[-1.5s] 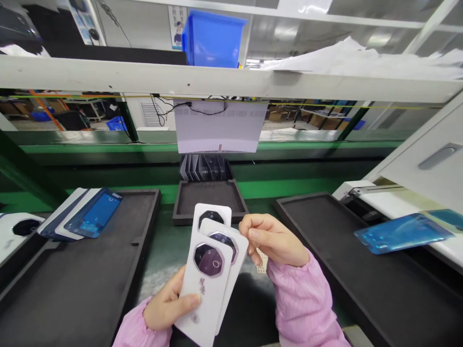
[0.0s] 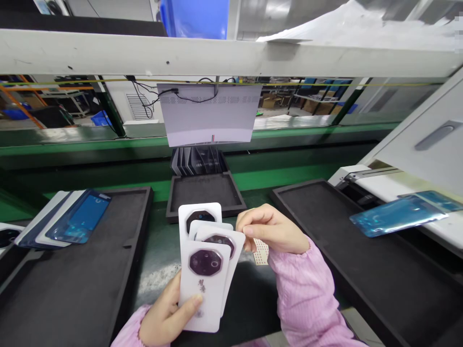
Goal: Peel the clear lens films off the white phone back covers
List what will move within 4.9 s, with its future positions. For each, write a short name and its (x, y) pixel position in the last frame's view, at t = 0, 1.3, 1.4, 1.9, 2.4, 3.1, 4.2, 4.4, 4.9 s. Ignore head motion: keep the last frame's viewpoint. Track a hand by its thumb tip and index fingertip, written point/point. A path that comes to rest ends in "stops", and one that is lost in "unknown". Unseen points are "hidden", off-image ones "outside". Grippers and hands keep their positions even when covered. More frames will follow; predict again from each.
left hand: (195, 292)/(196, 271) (199, 289)/(199, 265) (199, 289)/(200, 265) (202, 289)/(205, 264) (204, 288)/(204, 261) (203, 288)/(204, 261) (211, 284)/(216, 289) (209, 285)/(213, 282) (207, 285)/(210, 265)
right hand: (244, 232)/(242, 239) (240, 232)/(245, 241) (241, 234)/(247, 242) (246, 242)/(250, 251) (248, 246)/(244, 254) (246, 245)/(250, 255) (257, 276)/(244, 293) (252, 281)/(241, 289) (231, 241)/(230, 247)

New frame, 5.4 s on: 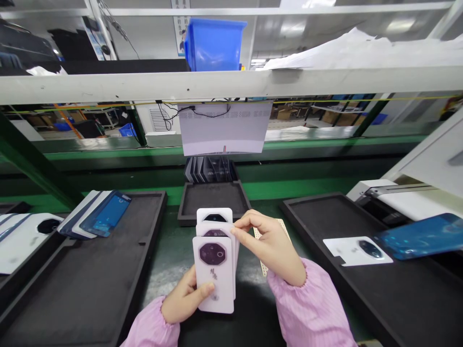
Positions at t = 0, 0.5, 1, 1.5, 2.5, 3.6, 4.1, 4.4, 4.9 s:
left hand: (212, 283)/(216, 264) (210, 284)/(214, 265) (209, 283)/(212, 263) (208, 275)/(208, 254) (213, 260)/(209, 247) (198, 250)/(195, 240) (216, 265)/(208, 240) (224, 277)/(198, 238) (210, 280)/(211, 250)
right hand: (232, 229)/(235, 234) (229, 231)/(223, 226) (225, 226)/(229, 229) (224, 244)/(223, 209) (228, 242)/(225, 236) (233, 239)/(232, 233) (216, 259)/(220, 244) (209, 267)/(208, 254) (198, 282)/(195, 255)

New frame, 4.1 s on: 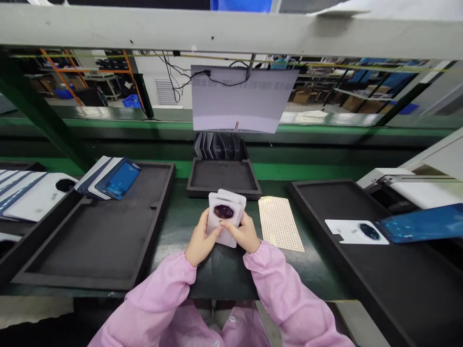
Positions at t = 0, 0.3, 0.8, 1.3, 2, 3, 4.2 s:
left hand: (222, 228)/(214, 207) (227, 239)/(205, 205) (216, 238)/(217, 215) (205, 243)/(222, 230) (215, 237)/(221, 227) (210, 228)/(212, 215) (207, 224)/(210, 214)
right hand: (222, 223)/(226, 211) (214, 229)/(214, 219) (204, 239)/(202, 217) (208, 217)/(206, 211) (218, 228)/(217, 215) (233, 211)/(228, 208) (224, 220)/(220, 217)

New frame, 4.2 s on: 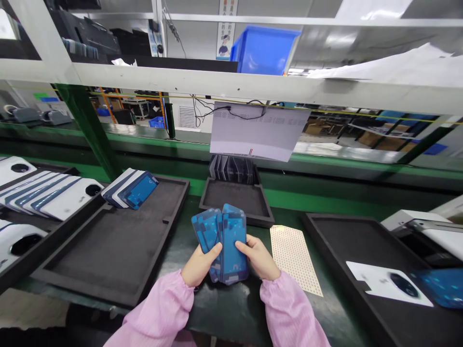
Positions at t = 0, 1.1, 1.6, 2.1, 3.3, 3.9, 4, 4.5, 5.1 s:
left hand: (221, 244)/(223, 234) (223, 252)/(226, 244) (233, 272)/(208, 240) (219, 256)/(226, 248) (212, 250)/(242, 270) (199, 246)/(234, 253) (199, 245)/(234, 254) (201, 242)/(238, 255) (203, 239)/(237, 246)

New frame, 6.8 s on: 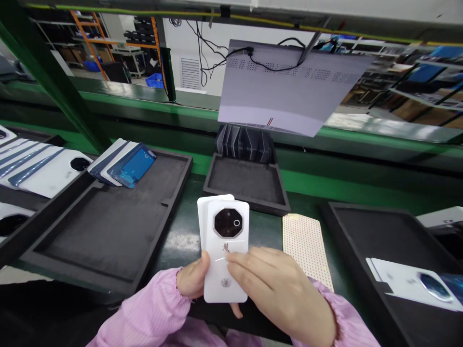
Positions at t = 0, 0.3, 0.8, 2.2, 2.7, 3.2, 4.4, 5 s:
left hand: (206, 250)/(247, 269) (208, 250)/(247, 259) (208, 248)/(248, 258) (234, 255)/(246, 249) (233, 253)/(245, 246) (233, 254)/(245, 247) (234, 255)/(246, 247) (235, 258)/(247, 248)
right hand: (238, 276)/(230, 271) (238, 278)/(229, 273) (239, 288)/(232, 290) (314, 259)/(308, 258) (299, 266)/(299, 271) (300, 268)/(299, 273) (303, 270)/(302, 276) (305, 268)/(305, 275)

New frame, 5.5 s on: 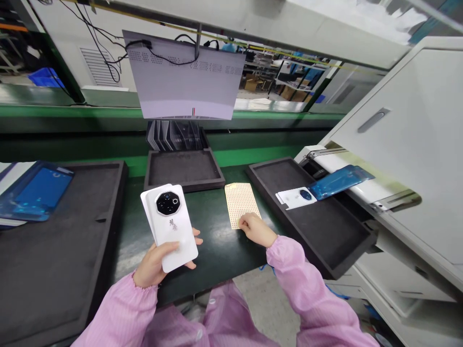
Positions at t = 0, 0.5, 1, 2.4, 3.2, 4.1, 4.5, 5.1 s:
left hand: (182, 241)/(191, 229) (181, 243)/(192, 230) (182, 242)/(192, 229) (186, 241)/(196, 230) (185, 246)/(196, 234) (186, 262)/(200, 247) (188, 262)/(201, 248) (191, 261)/(201, 245)
right hand: (244, 225)/(243, 231) (245, 225)/(244, 230) (243, 226)/(243, 229) (243, 227)/(243, 229) (240, 225)/(244, 230) (194, 211)/(192, 219) (194, 211)/(192, 220) (194, 212)/(193, 213)

